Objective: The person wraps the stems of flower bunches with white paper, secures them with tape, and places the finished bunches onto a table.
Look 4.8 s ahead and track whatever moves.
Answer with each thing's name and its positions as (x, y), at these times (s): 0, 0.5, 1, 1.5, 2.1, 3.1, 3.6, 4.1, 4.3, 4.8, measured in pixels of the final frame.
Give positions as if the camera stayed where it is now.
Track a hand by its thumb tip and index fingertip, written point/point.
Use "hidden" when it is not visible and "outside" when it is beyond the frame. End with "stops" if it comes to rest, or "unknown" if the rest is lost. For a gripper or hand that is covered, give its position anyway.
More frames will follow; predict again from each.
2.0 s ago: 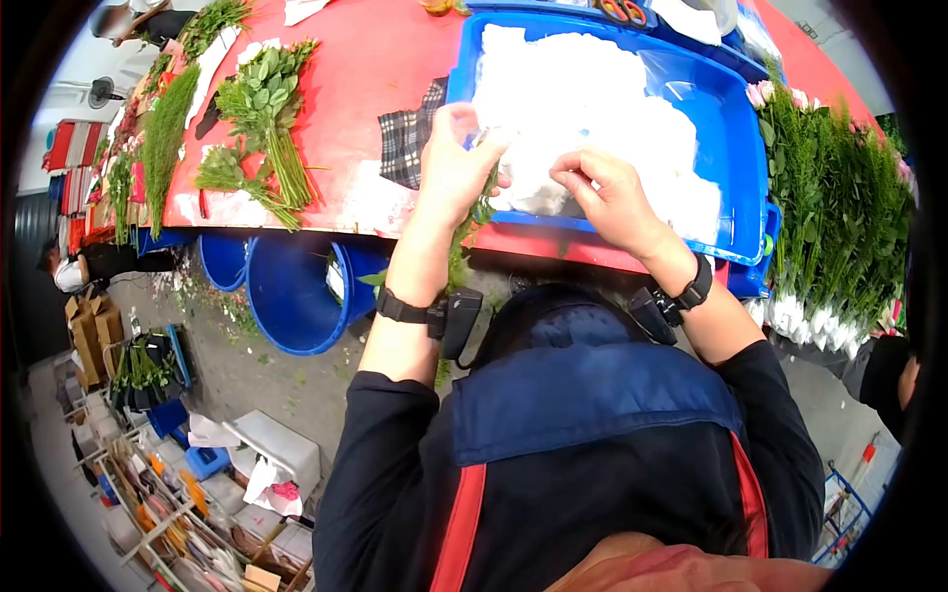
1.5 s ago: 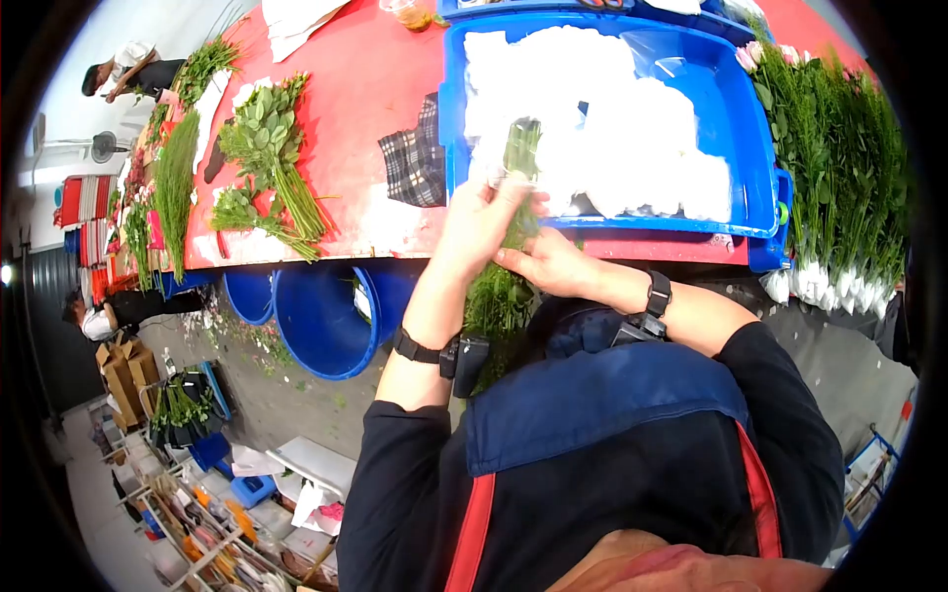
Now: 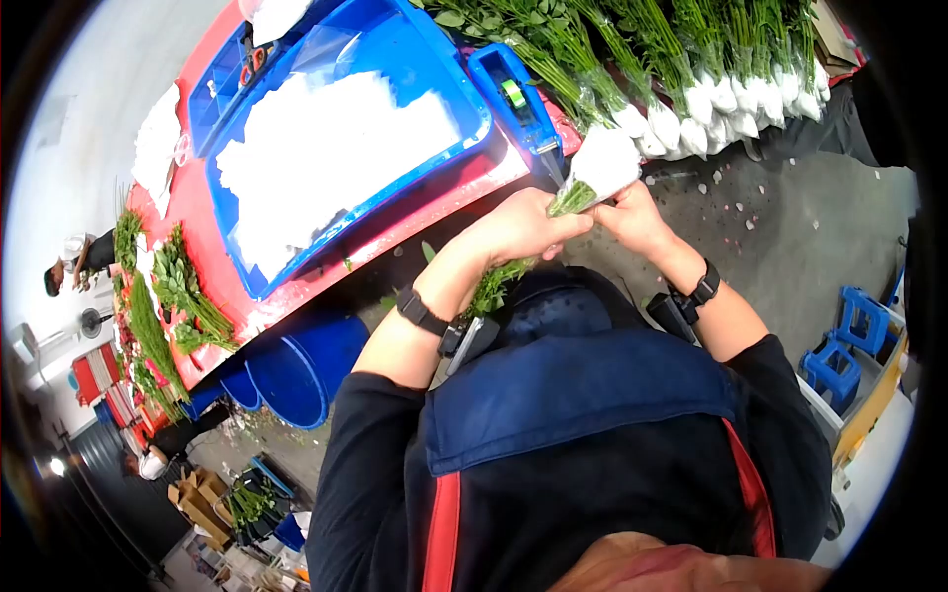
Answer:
bunch of pink roses and fern: (504, 274) (427, 280) (377, 334) (408, 332) (339, 131) hidden hidden hidden hidden hidden
bunch of pale roses and fern: (184, 289) (184, 289) (184, 289) (184, 289) (184, 289) (184, 289) (181, 293) (169, 333) (165, 360) (248, 369)
white paper wrap: (606, 160) (557, 162) (532, 224) (483, 184) hidden hidden hidden hidden hidden hidden
left hand: (583, 233)/(565, 248) (528, 217)/(508, 220) (495, 257)/(474, 254) (467, 260)/(457, 266) (597, 187)/(588, 183) (234, 327)/(236, 328) (198, 304)/(200, 315) (170, 329)/(174, 324) (190, 359)/(197, 353) (298, 342)/(293, 313)
right hand: (580, 207)/(570, 190) (554, 187)/(543, 172) (450, 213)/(447, 220) (500, 240)/(501, 238) (605, 207)/(599, 185) (806, 63)/(814, 58) (303, 120)/(290, 105) (197, 336)/(198, 317) (210, 348)/(211, 336) (294, 324)/(291, 312)

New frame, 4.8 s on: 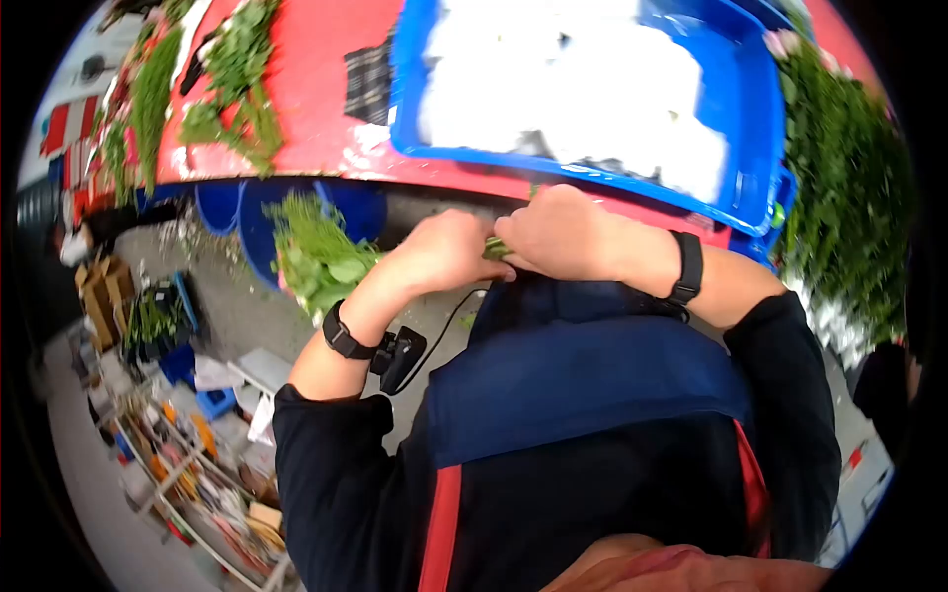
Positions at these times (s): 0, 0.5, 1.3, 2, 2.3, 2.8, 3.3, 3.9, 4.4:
bunch of pale roses and fern: (378, 259) (556, 245) (627, 210) (617, 223) (634, 228) (634, 229) (578, 205) (374, 179) (384, 165)
white paper wrap: hidden (698, 159) (705, 162) (745, 136) (701, 128) (681, 129) (643, 92) (407, 30) (456, 61)
left hand: (512, 280)/(504, 228) (626, 207)/(604, 210) (685, 169)/(674, 165) (675, 164)/(656, 171) (688, 184)/(683, 177) (664, 132)/(681, 159) (632, 116)/(633, 155) (403, 47)/(420, 59) (438, 71)/(445, 91)
right hand: (522, 255)/(527, 237) (698, 175)/(699, 175) (705, 166)/(702, 164) (739, 153)/(749, 108) (696, 146)/(689, 99) (671, 147)/(649, 128) (626, 95)/(605, 110) (458, 95)/(486, 81) (484, 89)/(489, 90)

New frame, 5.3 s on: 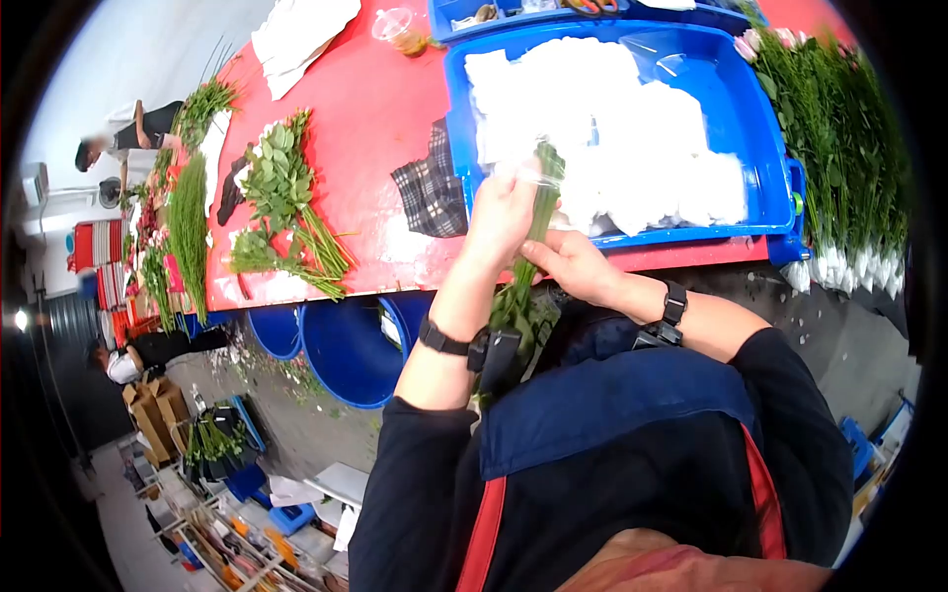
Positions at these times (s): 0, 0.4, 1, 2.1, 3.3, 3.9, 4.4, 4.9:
bunch of pale roses and fern: (518, 281) (611, 302) (747, 313) (769, 322) (734, 343) hidden hidden hidden
white paper wrap: (552, 126) (668, 149) (791, 238) (833, 273) (818, 287) (907, 313) hidden hidden
left hand: (548, 168)/(556, 181) (660, 231)/(655, 225) (787, 273)/(774, 271) (814, 300)/(802, 293) (776, 298)/(766, 296) unknown
right hand: (522, 248)/(514, 260) (715, 206)/(686, 204) (798, 277)/(797, 273) (803, 290)/(803, 282) (820, 319)/(803, 312) (905, 306)/(905, 307) (892, 248)/(899, 239) (882, 247)/(894, 233)

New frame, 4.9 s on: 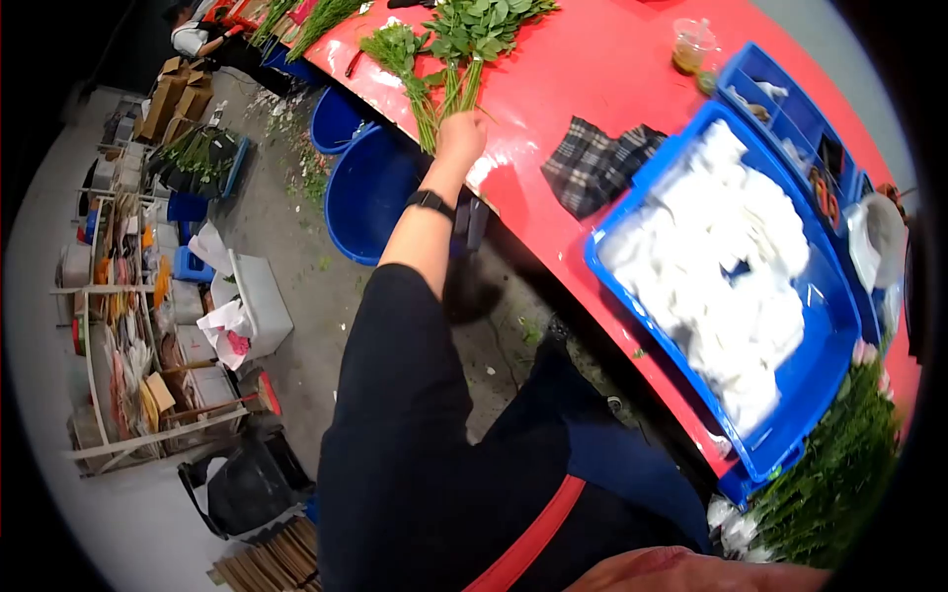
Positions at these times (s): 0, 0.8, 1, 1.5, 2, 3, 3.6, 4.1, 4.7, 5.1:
bunch of small pink roses: (477, 41) (502, 38) (499, 53) (570, 302) (699, 414) (709, 412) (703, 418) (691, 422) (694, 459) (693, 462)
white paper wrap: hidden hidden hidden hidden (756, 411) (794, 406) (777, 407) (809, 415) (774, 401) (769, 403)
left hand: (488, 124)/(479, 124) (511, 48)/(518, 52) (517, 78)/(528, 82) (594, 370)/(613, 354) (744, 400)/(736, 395) (754, 389)/(749, 379) (755, 391)/(748, 379) (750, 390)/(738, 381) (752, 425)/(740, 429) (756, 396)/(755, 417)
right hand: (778, 564)/(793, 566) (572, 186)/(585, 149) (503, 181)/(524, 186) (639, 393)/(632, 399) (751, 410)/(751, 410) (803, 408)/(804, 399) (766, 409)/(762, 402) (824, 424)/(820, 405) (766, 412)/(782, 383) (760, 414)/(758, 380)

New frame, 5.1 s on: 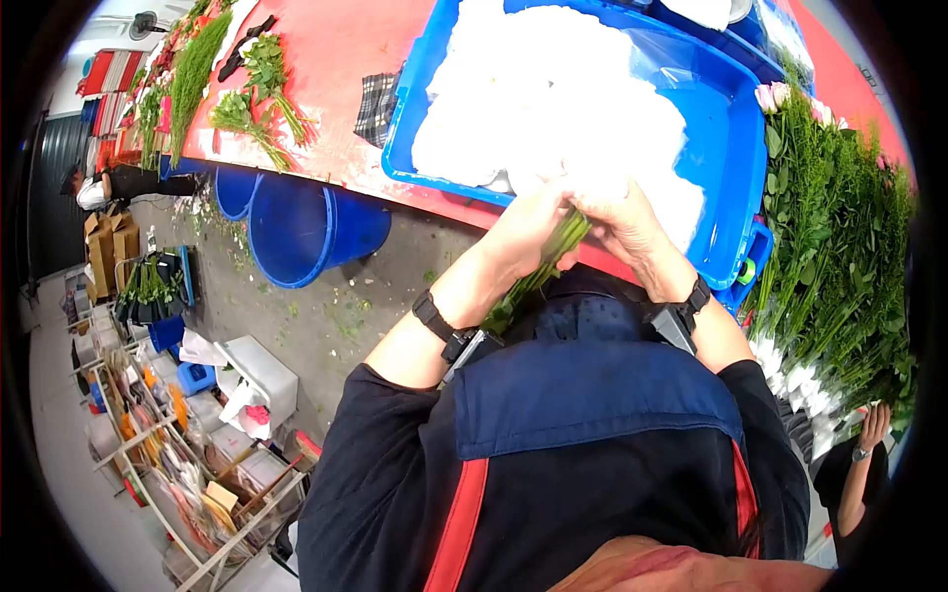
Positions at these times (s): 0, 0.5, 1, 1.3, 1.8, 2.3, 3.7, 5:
bunch of small pink roses: (526, 281) (484, 246) (410, 202) (418, 216) (339, 223) (359, 204) (443, 243) (674, 407)
white paper wrap: (595, 178) (555, 123) (480, 98) (523, 125) (482, 119) (464, 107) (543, 129) (745, 398)
left hand: (569, 179)/(596, 203) (538, 155)/(549, 174) (469, 114)/(481, 123) (485, 130)/(498, 138) (475, 145)/(470, 139) (440, 123)/(451, 122) (518, 193)/(521, 183) (716, 417)/(704, 404)
right hand: (576, 192)/(562, 164) (541, 127)/(524, 133) (552, 146)/(556, 142) (531, 135)/(535, 129) (491, 102)/(498, 104) (505, 97)/(506, 97) (524, 206)/(524, 204) (737, 364)/(754, 350)

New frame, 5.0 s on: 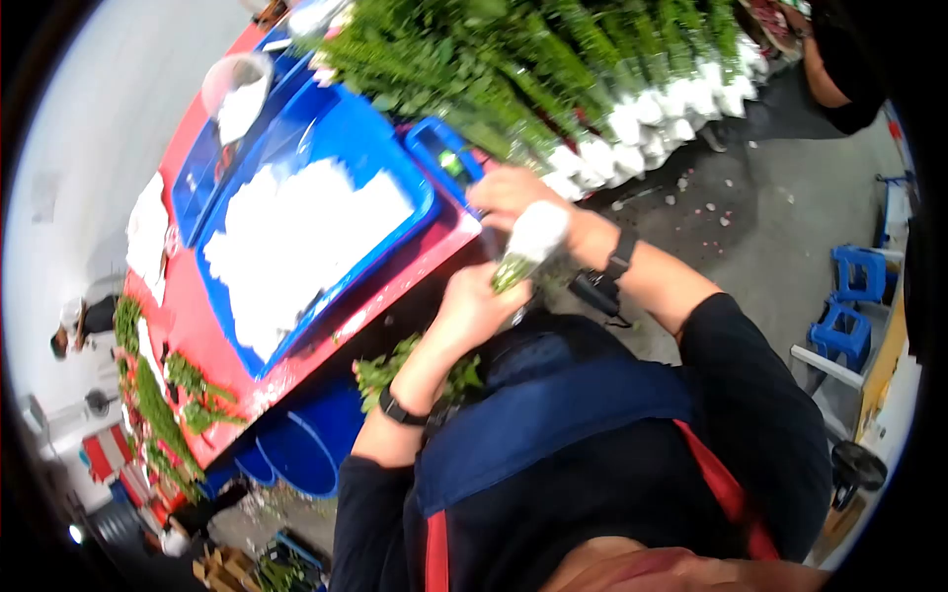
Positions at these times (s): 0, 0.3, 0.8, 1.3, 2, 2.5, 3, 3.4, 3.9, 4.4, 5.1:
bunch of small pink roses: (459, 333) (409, 342) (392, 389) (418, 364) (298, 321) outside outside hidden hidden hidden hidden
bunch of white roses and fern: (195, 385) (195, 385) (195, 385) (195, 385) (195, 385) (195, 385) (195, 385) (195, 385) (188, 384) (157, 392) (219, 420)
white paper wrap: (539, 231) (483, 226) (485, 288) (438, 269) hidden hidden hidden hidden hidden hidden hidden
left hand: (525, 285)/(508, 291) (468, 273)/(456, 276) (469, 320)/(452, 318) (441, 324)/(433, 335) (477, 284)/(472, 271) (496, 254)/(526, 207) (367, 328)/(352, 297) (242, 405)/(245, 403) (220, 382)/(224, 389) (175, 380)/(180, 380) (279, 390)/(270, 391)
right hand: (492, 227)/(479, 202) (498, 254)/(493, 249) (419, 300)/(418, 302) (465, 310)/(468, 306) (492, 303)/(494, 282) (722, 64)/(730, 74) (681, 68)/(677, 52) (627, 48)/(654, 32) (278, 255)/(258, 242) (204, 379)/(197, 366) (269, 381)/(266, 363)

